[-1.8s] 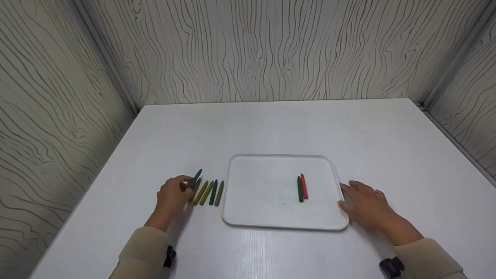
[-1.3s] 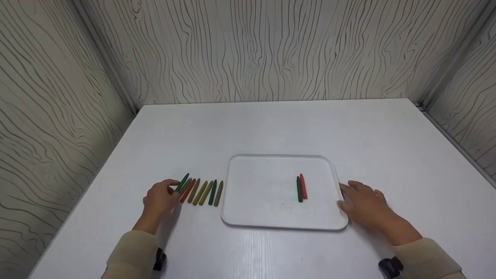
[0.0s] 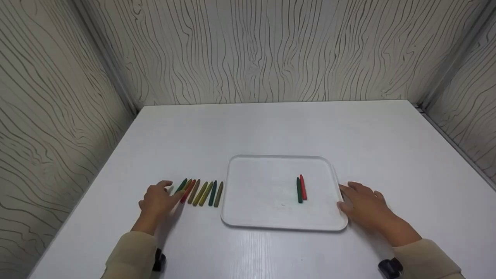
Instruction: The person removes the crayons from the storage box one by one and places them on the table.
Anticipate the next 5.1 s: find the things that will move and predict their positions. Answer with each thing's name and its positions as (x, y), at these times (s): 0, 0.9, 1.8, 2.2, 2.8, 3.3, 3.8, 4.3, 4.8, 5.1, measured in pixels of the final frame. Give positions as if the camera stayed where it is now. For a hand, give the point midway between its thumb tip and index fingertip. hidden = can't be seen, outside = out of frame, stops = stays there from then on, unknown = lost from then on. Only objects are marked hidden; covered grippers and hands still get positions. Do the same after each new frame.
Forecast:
dark green crayon: (299, 190) (299, 190) (299, 190) (299, 190) (299, 190) (299, 190) (296, 188) (294, 186) (285, 178) (270, 175)
left hand: (183, 195) (207, 184) (262, 182) (281, 184) (300, 192) (307, 200) (302, 197) (299, 195) (290, 189) (275, 185)

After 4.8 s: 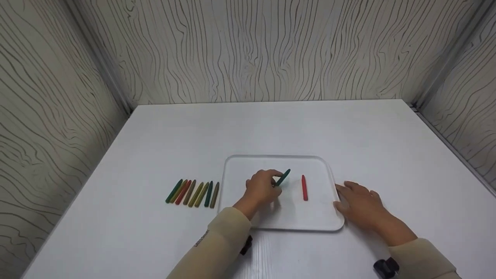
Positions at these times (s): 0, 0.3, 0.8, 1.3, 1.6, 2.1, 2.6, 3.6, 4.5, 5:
dark green crayon: (282, 178) (267, 175) (243, 174) (216, 175) (199, 178) (177, 182) (168, 185) (168, 189) stops
left hand: (286, 189) (271, 185) (248, 184) (221, 187) (203, 190) (182, 194) (174, 197) (172, 195) (186, 180) (214, 177)

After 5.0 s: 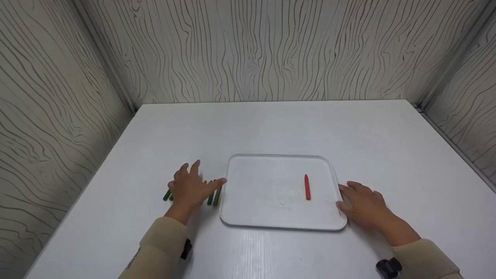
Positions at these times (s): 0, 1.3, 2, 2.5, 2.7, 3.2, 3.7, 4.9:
red crayon: (307, 187) (307, 187) (307, 187) (307, 187) (306, 186) (306, 183) (306, 183) (253, 167)
left hand: (218, 176) (286, 180) (312, 191) (314, 197) (313, 197) (308, 194) (309, 193) (258, 177)

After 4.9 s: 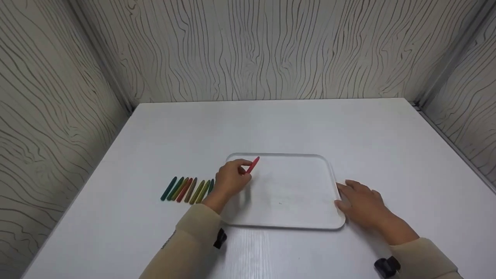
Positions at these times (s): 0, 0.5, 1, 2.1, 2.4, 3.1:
red crayon: (252, 166) (220, 168) (193, 173) (163, 184) stops
left hand: (257, 176) (224, 178) (198, 183) (166, 194) (166, 196) (162, 188)

